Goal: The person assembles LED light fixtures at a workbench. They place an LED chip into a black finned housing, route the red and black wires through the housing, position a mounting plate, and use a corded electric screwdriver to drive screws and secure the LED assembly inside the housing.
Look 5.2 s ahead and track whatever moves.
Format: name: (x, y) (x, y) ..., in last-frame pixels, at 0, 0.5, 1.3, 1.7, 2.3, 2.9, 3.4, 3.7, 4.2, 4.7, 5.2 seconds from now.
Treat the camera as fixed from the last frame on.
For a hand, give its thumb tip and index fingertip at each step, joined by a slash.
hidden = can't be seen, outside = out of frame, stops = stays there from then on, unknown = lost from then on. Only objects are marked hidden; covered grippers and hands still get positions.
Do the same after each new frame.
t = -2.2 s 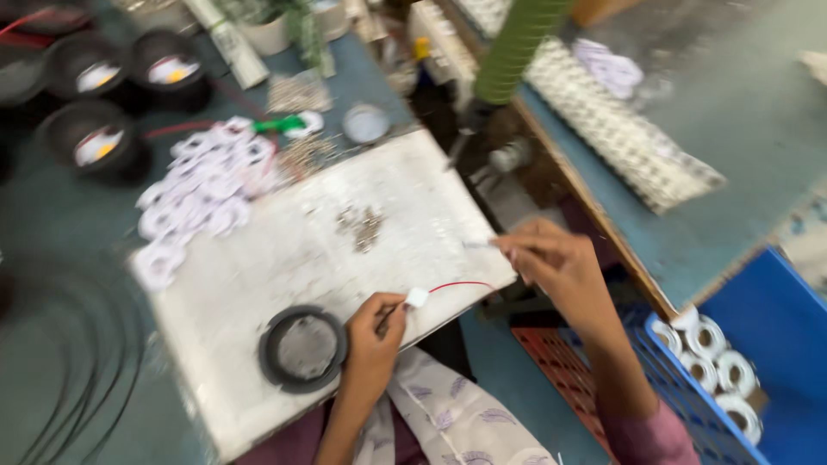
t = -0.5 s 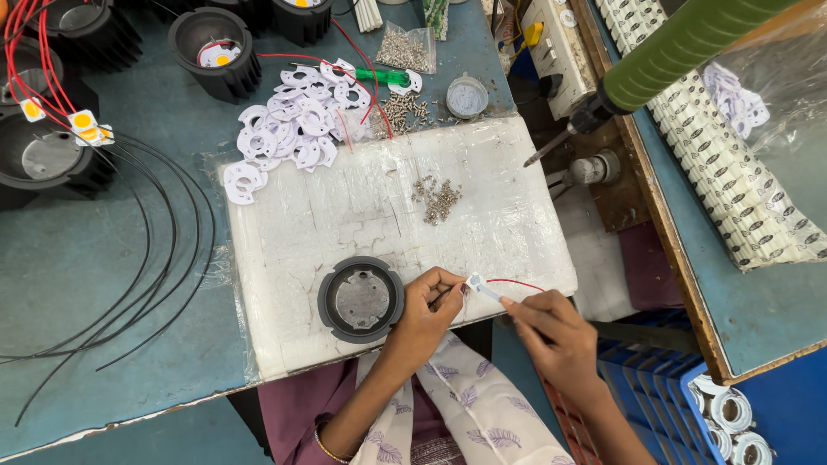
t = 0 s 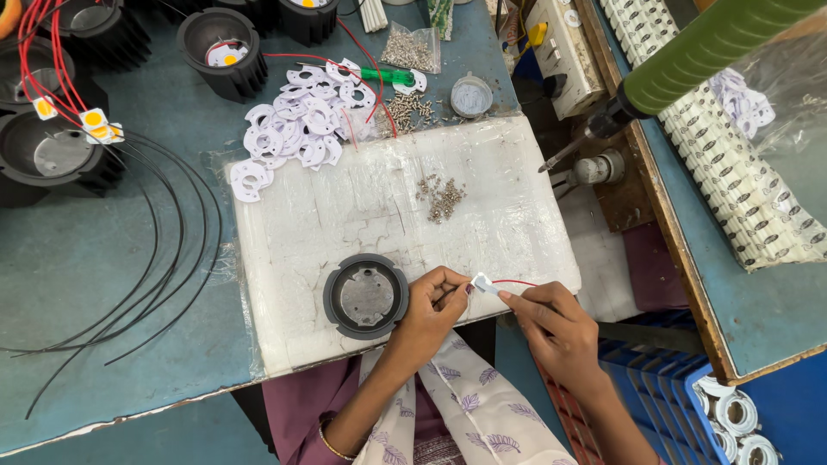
LED chip with red and black wires: (481, 282) (483, 284) (483, 284) (486, 288) (487, 308) (467, 351) (436, 348) (438, 338) (441, 325) (443, 313) (435, 334)
thin paste applicator stick: (495, 291) (499, 289) (494, 299) (565, 141) hidden hidden hidden hidden hidden hidden hidden
left hand: (467, 290)/(474, 290) (470, 291)/(474, 292) (469, 291)/(475, 291) (470, 295)/(474, 294) (471, 307)/(474, 306) (448, 356)/(454, 354) (418, 353)/(422, 348) (419, 342)/(427, 338) (426, 329)/(432, 321) (426, 320)/(436, 312) (415, 337)/(426, 329)
right hand: (516, 307)/(505, 289) (519, 309)/(510, 291) (519, 328)/(511, 312) (581, 155)/(578, 148) (538, 108)/(529, 102) (516, 226)/(501, 216) (421, 215)/(400, 195) (353, 205)/(319, 188) (285, 212)/(251, 215) (290, 216)/(272, 215) (439, 181)/(422, 189)

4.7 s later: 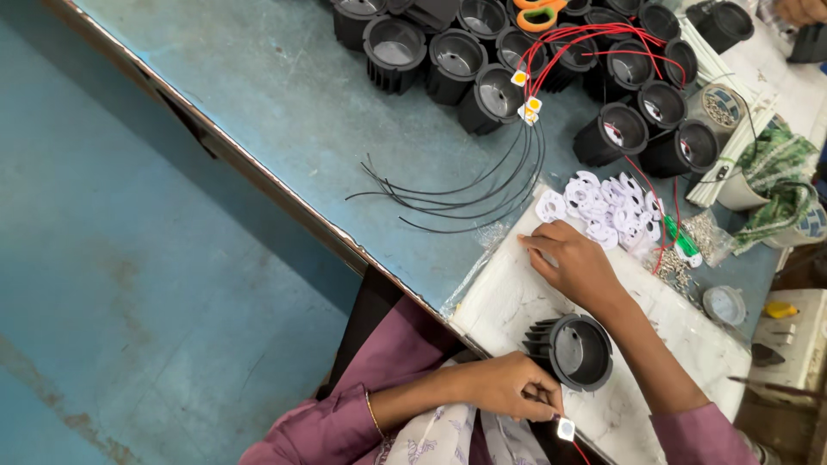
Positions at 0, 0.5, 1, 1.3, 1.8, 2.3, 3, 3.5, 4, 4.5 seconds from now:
black finned round housing: (574, 351) (574, 351) (574, 351) (574, 351) (574, 351) (574, 351) (574, 363) (570, 361) (569, 369) (569, 369)
LED chip with red and black wires: (566, 429) (563, 439) (573, 386) (576, 365) (570, 363) (564, 361) (562, 360) (562, 360) (562, 360) hidden
white plastic mounting plate: hidden hidden hidden hidden hidden hidden (602, 232) (622, 273) (562, 354) (562, 368)
left hand: (550, 418)/(555, 420) (548, 423)/(553, 427) (556, 371)/(549, 380) (556, 355)/(545, 370) (547, 348)/(514, 362) (542, 340)/(512, 366) (543, 400)/(569, 314) (541, 391)/(563, 306) (532, 369)/(569, 311) (551, 362)/(566, 343)
right hand: (533, 254)/(523, 241) (673, 348)/(646, 336) (606, 444)/(623, 408) (625, 426)/(590, 377) (617, 411)/(571, 361) (609, 415)/(554, 353) (579, 233)/(613, 220) (606, 279)/(626, 274) (552, 358)/(577, 356) (636, 381)/(613, 391)

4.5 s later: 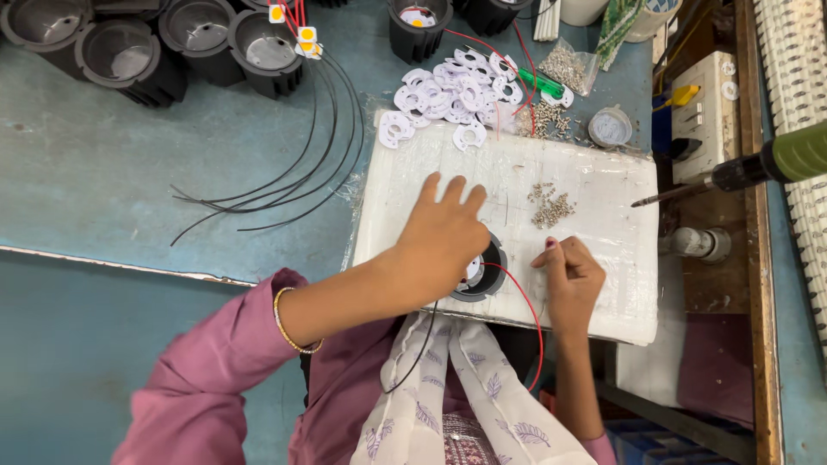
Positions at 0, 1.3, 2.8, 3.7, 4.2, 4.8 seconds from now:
left hand: (458, 269)/(465, 244) (450, 261)/(459, 258) (445, 275)/(457, 262) (445, 270)/(463, 266) (443, 277)/(456, 255) (439, 275)/(456, 248)

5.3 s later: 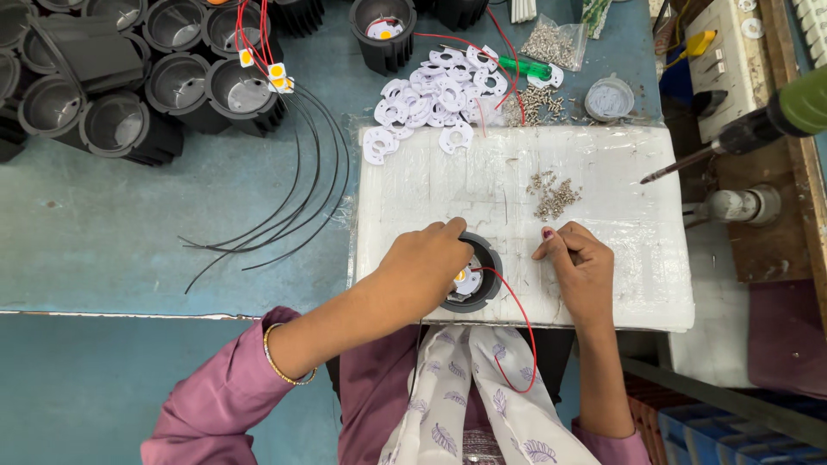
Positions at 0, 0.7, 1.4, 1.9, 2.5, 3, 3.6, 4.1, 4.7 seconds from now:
left hand: (443, 285)/(452, 268) (451, 275)/(468, 265) (449, 282)/(459, 267) (454, 280)/(469, 258) (455, 290)/(473, 257) (466, 271)/(473, 262) (467, 272)/(469, 262) (462, 267)/(468, 262) (453, 270)/(467, 262)

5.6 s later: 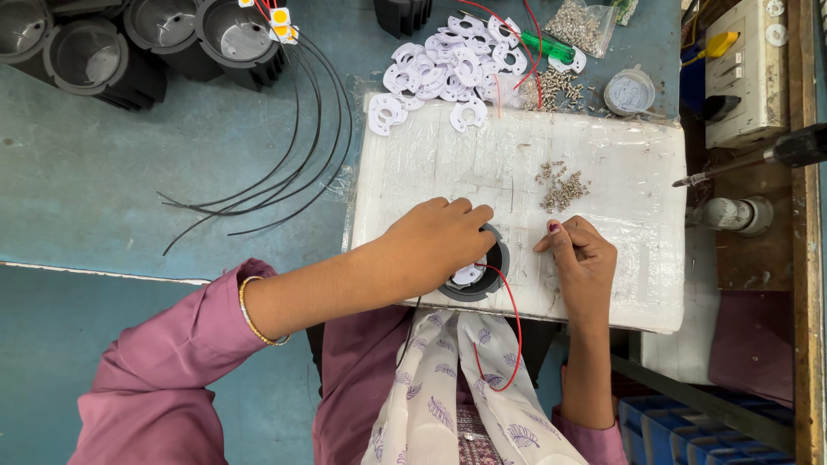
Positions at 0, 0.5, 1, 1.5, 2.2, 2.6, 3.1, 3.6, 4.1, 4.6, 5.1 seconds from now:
black finned round housing: (474, 265) (474, 265) (474, 265) (474, 265) (456, 266) (453, 265) (452, 265) (452, 265) (453, 264) (461, 262) (467, 268)
white plastic mounting plate: (468, 271) (468, 272) (468, 272) (461, 264) (453, 266) (454, 265) (452, 265) (456, 265) (457, 261) (451, 264) (457, 274)
left hand: (457, 258)/(469, 250) (456, 259)/(464, 258) (455, 260)/(465, 254) (424, 263)/(467, 190) (454, 310)/(446, 213) (453, 309)/(448, 219) (453, 308)/(447, 218) (455, 308)/(447, 217) (452, 309)/(446, 217) (435, 300)/(445, 212) (449, 264)/(468, 243)
right hand: (552, 225)/(541, 246) (552, 225)/(541, 246) (551, 226)/(540, 245) (527, 263)/(529, 243) (470, 290)/(458, 244) (471, 288)/(468, 252) (469, 291)/(456, 244) (468, 282)/(458, 248) (458, 276)/(469, 249) (488, 297)/(480, 228) (487, 301)/(487, 229)

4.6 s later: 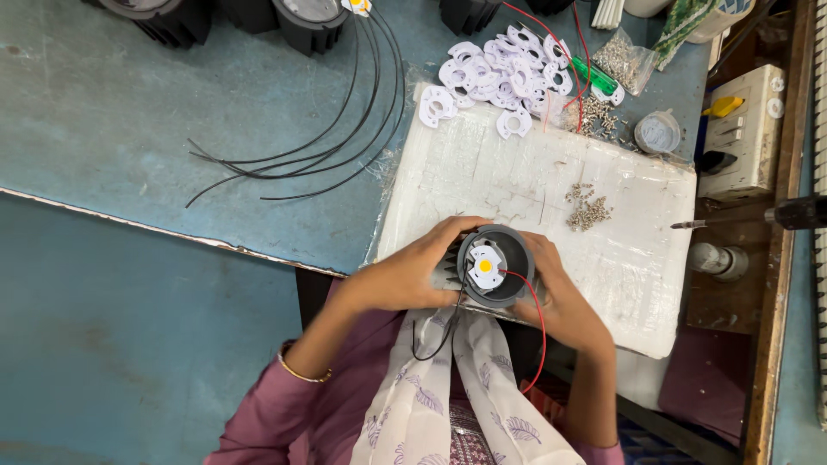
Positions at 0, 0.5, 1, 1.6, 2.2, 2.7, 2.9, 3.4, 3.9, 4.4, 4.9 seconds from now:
black finned round housing: (491, 266) (490, 273) stops
left hand: (464, 300)/(488, 217) (480, 267)/(501, 250) (478, 263)/(488, 256) (469, 266)/(485, 260) (480, 266)/(506, 265) (486, 262)/(490, 258) (483, 263)/(488, 259) (481, 262)/(488, 258) (468, 264)/(485, 260) (478, 263)/(490, 257) (487, 261)/(491, 259)

